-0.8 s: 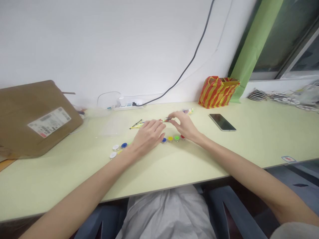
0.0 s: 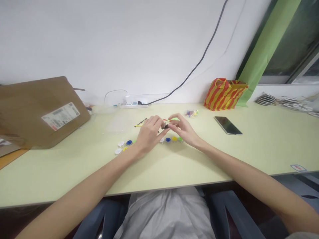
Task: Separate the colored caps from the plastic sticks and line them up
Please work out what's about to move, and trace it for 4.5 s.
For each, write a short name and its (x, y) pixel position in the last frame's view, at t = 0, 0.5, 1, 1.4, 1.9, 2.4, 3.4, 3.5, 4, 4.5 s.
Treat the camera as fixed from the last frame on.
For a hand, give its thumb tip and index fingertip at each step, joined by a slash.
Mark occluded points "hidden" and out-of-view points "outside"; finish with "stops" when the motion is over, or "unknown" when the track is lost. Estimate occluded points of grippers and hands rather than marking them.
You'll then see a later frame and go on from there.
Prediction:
black round cap: (166, 127) (167, 126) (170, 129) (174, 137) (181, 143) (180, 147) (160, 152) (157, 155) (147, 154) (140, 149)
black plastic stick: (166, 125) (167, 126) (171, 127) (176, 137) (182, 142) (182, 114) (160, 125) stops
left hand: (168, 128)/(164, 129) (169, 130)/(166, 127) (171, 134)/(171, 128) (173, 141)/(172, 139) (180, 146)/(180, 145) (176, 149)/(178, 148) (156, 152)/(162, 152) (156, 158)/(159, 154) (145, 157)/(148, 152) (143, 149)/(143, 151)
right hand: (168, 125)/(169, 122) (168, 126)/(169, 127) (171, 128)/(172, 128) (172, 135)/(175, 136) (179, 145)/(183, 143) (181, 116)/(180, 118) (183, 120)/(177, 120) (183, 122)/(177, 122) (183, 123)/(177, 126) (182, 125)/(176, 127)

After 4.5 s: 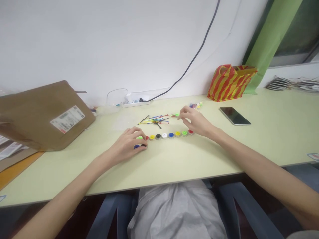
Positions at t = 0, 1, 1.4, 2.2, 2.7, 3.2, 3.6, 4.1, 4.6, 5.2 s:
green round cap: (177, 115) (177, 115) (176, 113) (166, 120) (162, 120) (167, 123) (166, 123) (165, 126) (169, 131) (170, 134)
green plastic stick: (175, 115) (175, 115) (175, 113) (164, 119) (162, 121) (168, 123) (169, 122) (168, 122) (173, 135) (170, 115)
left hand: (146, 146)/(146, 148) (142, 143)/(146, 137) (166, 124)/(171, 125) (168, 128)/(166, 125) (165, 124)/(165, 123) (166, 126)/(165, 127) (166, 126)/(168, 120) (167, 128)/(168, 122) (171, 133)/(167, 134) (170, 134)/(174, 133)
right hand: (184, 119)/(178, 122) (184, 117)/(177, 119) (178, 113)/(175, 114) (171, 118)/(165, 119) (169, 125)/(166, 125) (167, 128)/(169, 128) (169, 125)/(169, 128) (167, 126)/(169, 128) (169, 129)/(172, 130) (175, 117)/(168, 115)

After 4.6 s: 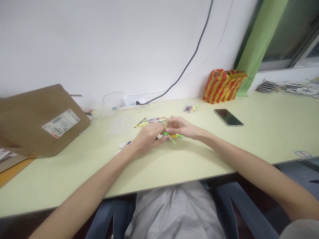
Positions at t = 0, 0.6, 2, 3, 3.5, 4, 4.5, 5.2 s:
green round cap: (165, 133) (167, 136) (153, 152) (148, 149) stops
green plastic stick: (170, 137) (166, 118) (160, 122) (160, 122) (160, 122) hidden hidden hidden
red round cap: (171, 118) (171, 118) (171, 118) (171, 118) (176, 117) (178, 119) (172, 115) (160, 124)
red plastic stick: hidden hidden (170, 118) (170, 118) (175, 116) (175, 120) (171, 115) (158, 124)
left hand: (168, 136)/(164, 137) (167, 137)/(170, 135) (153, 153)/(154, 153) (158, 138)/(159, 139) (156, 131)/(162, 132) (158, 132)/(164, 132) (159, 128)/(163, 127) (164, 129)/(160, 128)
right hand: (165, 131)/(169, 133) (172, 119)/(165, 117) (174, 122)/(165, 115) (179, 121)/(174, 119) (183, 117)/(180, 119) (182, 121)/(179, 122) (173, 118)/(175, 116) (159, 128)/(162, 129)

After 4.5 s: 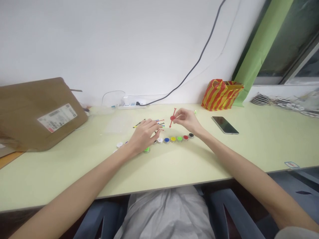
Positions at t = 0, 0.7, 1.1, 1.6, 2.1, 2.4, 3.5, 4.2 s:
red round cap: (172, 118) (160, 126) (164, 129) (166, 131) (160, 134) (159, 133) (161, 136) (159, 147)
red plastic stick: (172, 118) (160, 126) (165, 128) (172, 135) (167, 120) (168, 122) (162, 125) (164, 127)
left hand: (159, 130)/(163, 129) (164, 131)/(160, 130) (164, 132)/(164, 131) (163, 138)/(161, 140) (160, 135)/(161, 135) (159, 134)/(159, 134) (161, 139)/(163, 138) (160, 150)/(160, 152)
right hand: (173, 122)/(176, 119) (160, 130)/(162, 131) (163, 129)/(166, 131) (168, 133)/(170, 136) (174, 121)/(169, 122) (174, 122)/(171, 124) (174, 130)/(164, 124) (183, 121)/(174, 110)

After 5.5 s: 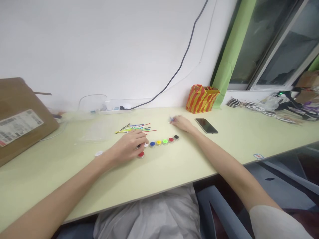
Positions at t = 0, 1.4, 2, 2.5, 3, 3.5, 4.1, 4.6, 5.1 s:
clear plastic bag: (173, 119) (167, 122) (169, 116) (171, 120) (170, 119) (169, 119) (177, 106) (156, 112) (133, 122)
bunch of colored caps on sticks: (172, 119) (167, 122) (168, 117) (167, 122) (164, 122) (162, 122) (152, 126) stops
left hand: (144, 143)/(147, 148) (145, 143)/(147, 147) (143, 143)/(147, 147) (142, 143)/(146, 147) (143, 145)/(146, 149) (142, 141)/(145, 145) (141, 136)/(147, 137) (151, 136)/(156, 129) (136, 124)/(144, 120)
right hand: (173, 124)/(175, 120) (173, 127)/(167, 120) (176, 116)/(173, 111) (178, 116)/(179, 115) unknown

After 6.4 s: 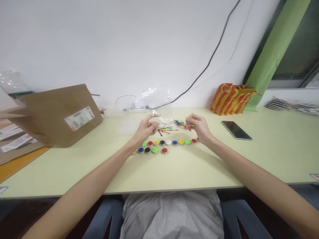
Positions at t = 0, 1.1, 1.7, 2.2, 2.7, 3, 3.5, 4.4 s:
clear plastic bag: (154, 108) (163, 114) (163, 113) (156, 109) (131, 122) (132, 125) (131, 125) (129, 125)
left hand: (162, 123)/(162, 118) (167, 132)/(165, 116) (166, 129)/(164, 114) (162, 122)/(160, 115) (126, 125)/(121, 116) (129, 124)/(131, 119) unknown
right hand: (185, 120)/(186, 124) (176, 125)/(180, 134) (178, 121)/(183, 131) (177, 123)/(178, 130) (180, 123)/(180, 127) (190, 121)/(187, 122) (194, 125)/(194, 124) (191, 123)/(189, 124)

